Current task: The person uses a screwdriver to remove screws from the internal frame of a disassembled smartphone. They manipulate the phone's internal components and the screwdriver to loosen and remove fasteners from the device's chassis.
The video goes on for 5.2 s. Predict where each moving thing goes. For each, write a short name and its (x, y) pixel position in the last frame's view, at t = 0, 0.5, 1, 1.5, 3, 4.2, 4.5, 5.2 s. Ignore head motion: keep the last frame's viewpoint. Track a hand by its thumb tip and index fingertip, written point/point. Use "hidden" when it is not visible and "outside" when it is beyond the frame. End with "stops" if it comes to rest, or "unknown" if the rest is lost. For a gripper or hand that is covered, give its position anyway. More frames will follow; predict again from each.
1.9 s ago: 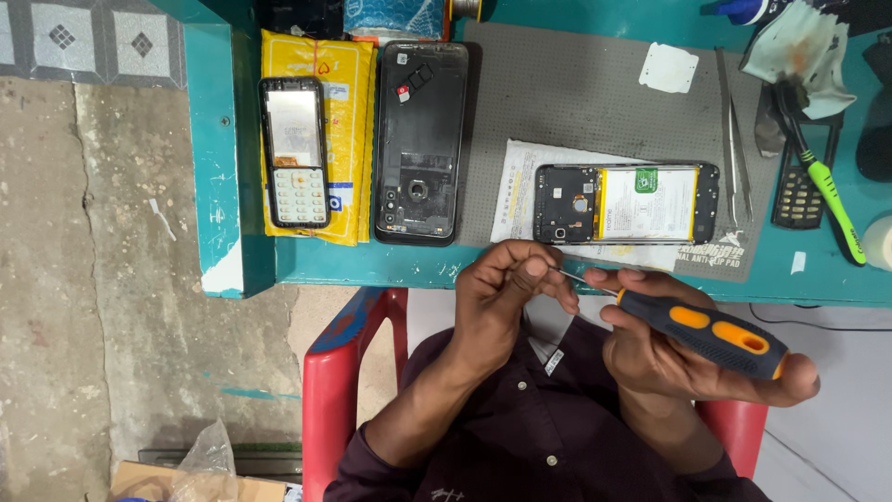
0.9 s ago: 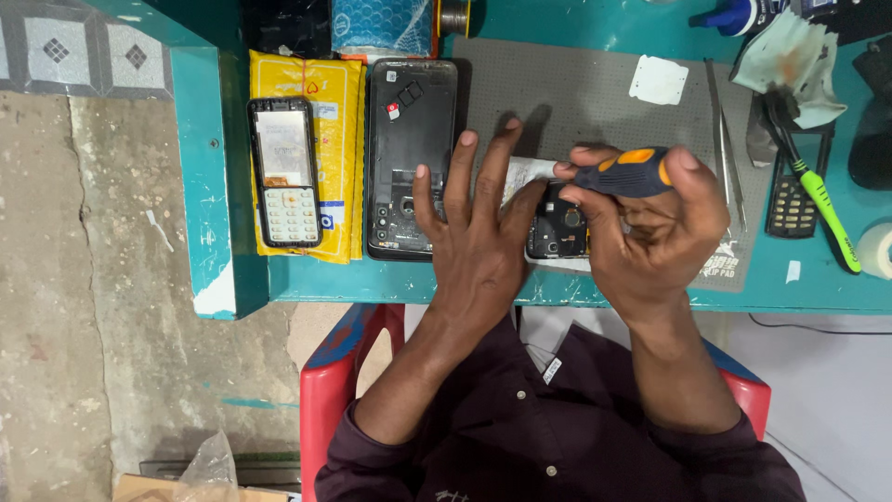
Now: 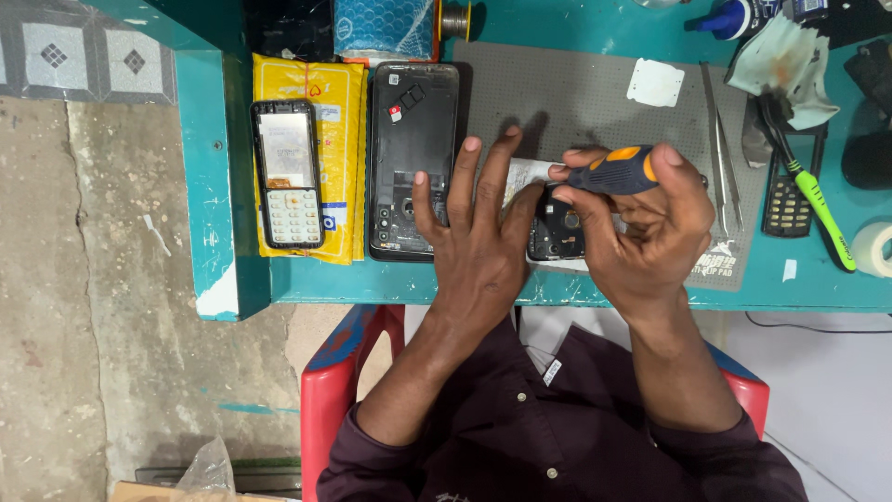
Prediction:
black and orange screwdriver: (613, 172) (593, 173) (573, 175) (555, 190) (575, 185) (574, 179) (580, 174) (569, 176)
left hand: (524, 199)/(531, 188) (527, 209)/(526, 179) (562, 277)/(492, 177) (559, 274)/(485, 176) (565, 270)/(488, 179) stops
right hand: (572, 183)/(658, 148) (555, 189)/(627, 151) (526, 212)/(585, 146) (538, 224)/(560, 188) (543, 228)/(580, 160) (537, 210)/(579, 148) (544, 206)/(585, 139) (536, 208)/(580, 149)

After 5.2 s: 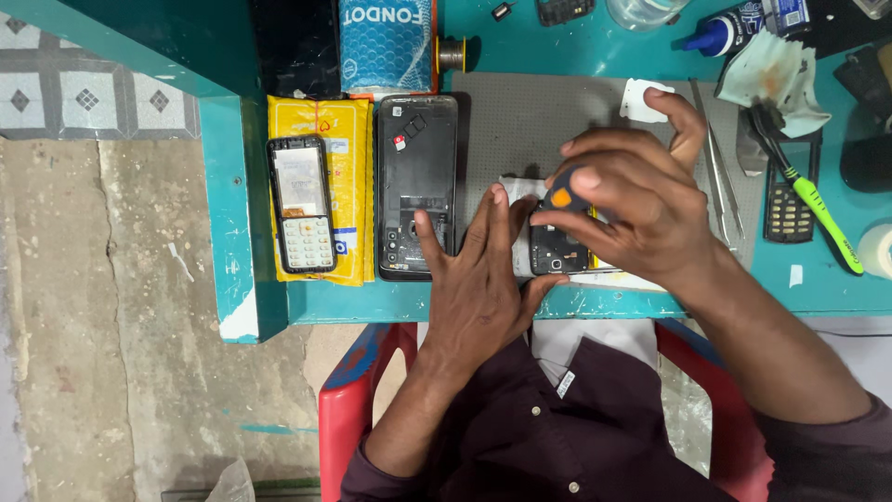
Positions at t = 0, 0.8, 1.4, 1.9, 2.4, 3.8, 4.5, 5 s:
black and orange screwdriver: (566, 194) (555, 188) (555, 188) (546, 182) (747, 192) (732, 313) (709, 340) (717, 337)
left hand: (569, 279)/(491, 195) (566, 279)/(490, 198) (565, 277)/(484, 198) (551, 272)/(487, 196) (403, 204)/(401, 190) (551, 283)/(556, 264) (534, 277)/(542, 275) (545, 271)/(555, 262)
right hand: (538, 224)/(572, 169) (520, 208)/(575, 165) (536, 212)/(573, 168) (535, 198)/(567, 170) (690, 208)/(816, 203) (665, 292)/(835, 331) (627, 326)/(817, 373) (640, 311)/(821, 364)

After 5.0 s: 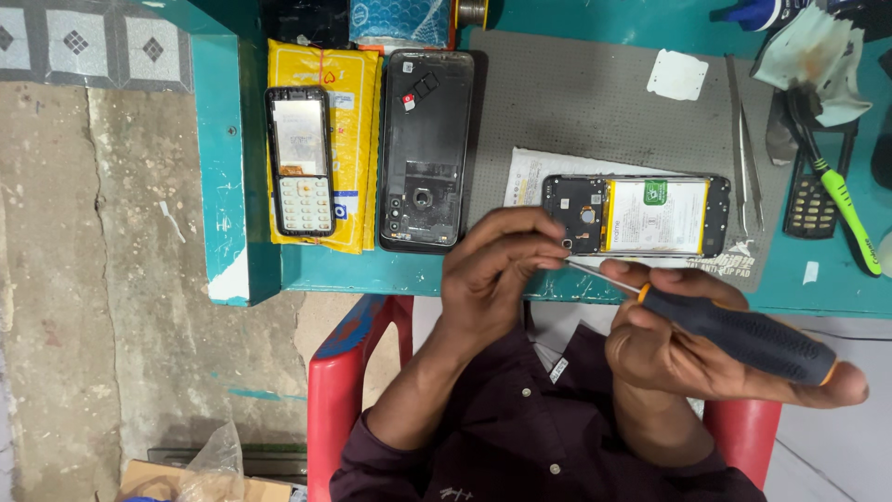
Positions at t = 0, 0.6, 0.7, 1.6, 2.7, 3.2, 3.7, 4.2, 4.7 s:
black and orange screwdriver: (725, 330) (703, 257) (695, 249) (626, 212) (591, 216) (594, 206) (589, 218) (590, 202) (585, 220)
left hand: (550, 253)/(561, 244) (522, 248)/(570, 214) (518, 253)/(567, 213) (520, 235)/(542, 192) (578, 265)/(523, 178) stops
right hand: (644, 300)/(833, 364) (641, 237)/(802, 276) (635, 232)/(793, 259) (569, 217)/(662, 196) (538, 242)/(598, 196) (560, 250)/(604, 191) (558, 246)/(601, 197) (541, 242)/(599, 187) (564, 251)/(594, 212)

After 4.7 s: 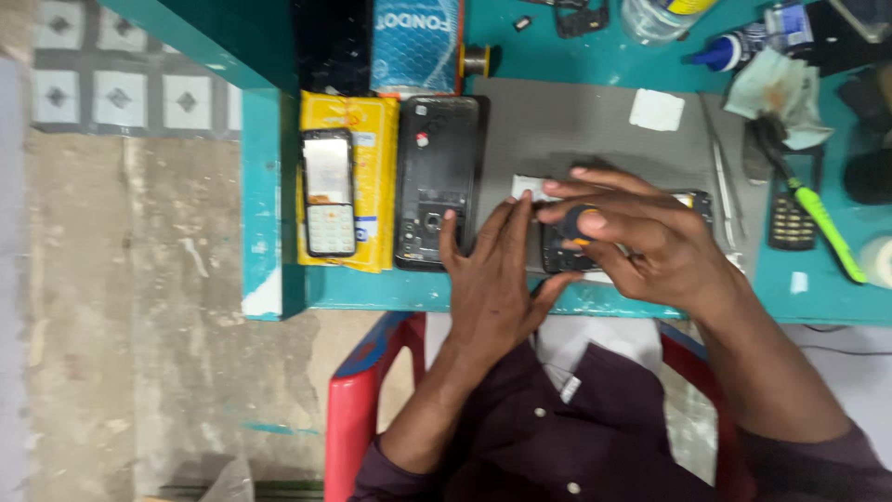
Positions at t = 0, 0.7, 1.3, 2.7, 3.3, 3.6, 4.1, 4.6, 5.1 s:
black and orange screwdriver: (576, 226) (576, 227) (590, 215) (579, 224) (570, 224) (579, 225) (582, 213) (726, 213) (738, 228)
left hand: (577, 276)/(522, 198) (579, 279)/(522, 200) (581, 276)/(520, 194) (583, 282)/(527, 199) (574, 275)/(528, 195) (581, 283)/(527, 199) (561, 273)/(528, 191) (415, 160)/(414, 147) (419, 151)/(411, 150)
right hand: (561, 258)/(581, 213) (566, 260)/(588, 211) (562, 251)/(588, 190) (571, 247)/(594, 210) (550, 248)/(582, 227) (569, 245)/(594, 221) (567, 230)/(603, 199) (677, 208)/(785, 212) (689, 218)/(793, 232)

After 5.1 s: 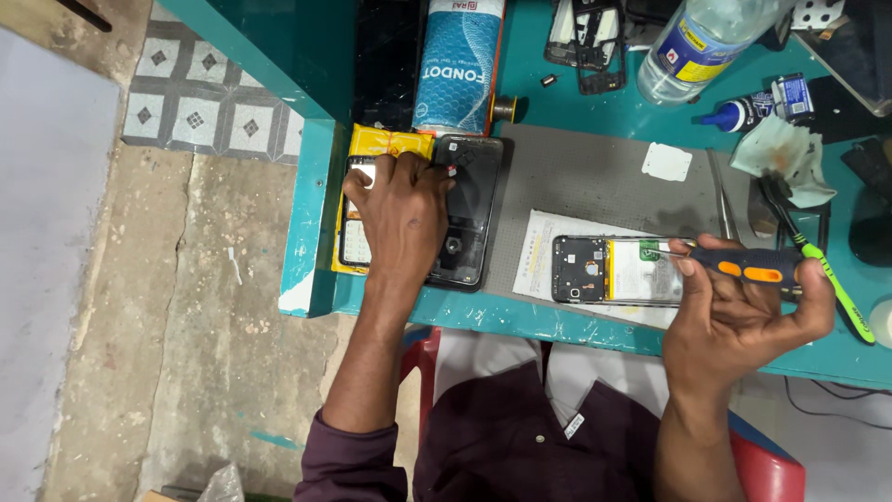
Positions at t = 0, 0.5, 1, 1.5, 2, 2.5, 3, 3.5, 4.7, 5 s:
black and orange screwdriver: (739, 265) (748, 275) (785, 335) (730, 409) (711, 437) (711, 447) (673, 460) (692, 462) (685, 368) (655, 352)
left hand: (446, 178)/(439, 177) (439, 173)/(434, 172) (537, 308)/(542, 300) (562, 369)/(570, 355) (568, 365)/(559, 329) (567, 364)/(559, 332) (552, 382)/(562, 359) (556, 387)/(573, 363) (537, 338)/(551, 297) (527, 334)/(538, 295)
right hand: (694, 255)/(789, 269) (702, 269)/(806, 286) (729, 309)/(874, 349) (684, 389)/(824, 424) (841, 484)/(669, 413) (842, 501)/(664, 416) (762, 492)/(626, 420) outside/(655, 435) (670, 401)/(677, 351) (623, 352)/(691, 348)

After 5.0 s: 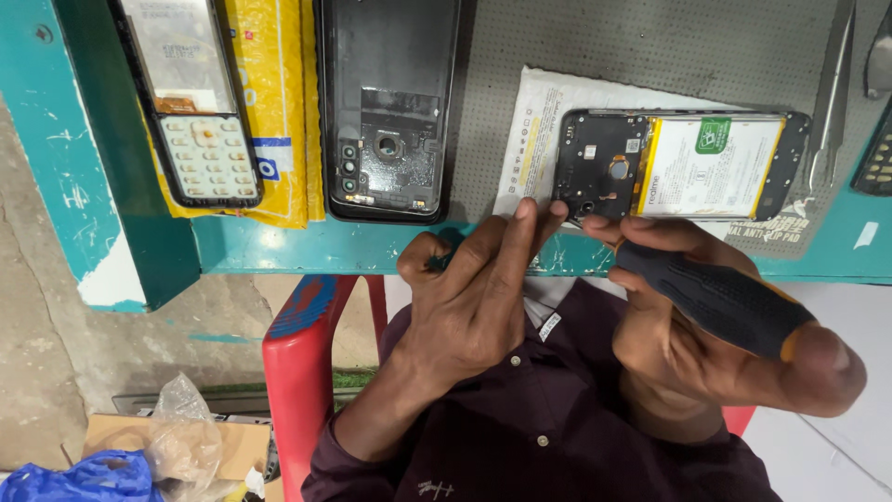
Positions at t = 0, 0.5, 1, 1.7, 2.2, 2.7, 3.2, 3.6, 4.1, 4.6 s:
black and orange screwdriver: (704, 296) (645, 258) (634, 261) (634, 250) (643, 231) (619, 261) (639, 247) stops
left hand: (496, 244)/(518, 199) (558, 226)/(502, 135) (574, 209)/(549, 118) (579, 205)/(543, 115) (579, 206)/(534, 106) (578, 210)/(544, 112) (577, 203)/(534, 106) (577, 205)/(540, 103) (578, 207)/(540, 103) (574, 206)/(532, 106)
right hand: (638, 269)/(797, 334) (577, 250)/(684, 243) (564, 250)/(648, 266) (573, 241)/(629, 253) (578, 261)/(666, 233) (558, 264)/(643, 255) (570, 266)/(657, 235) (571, 265)/(682, 256) (578, 249)/(680, 255) (567, 263)/(649, 240)

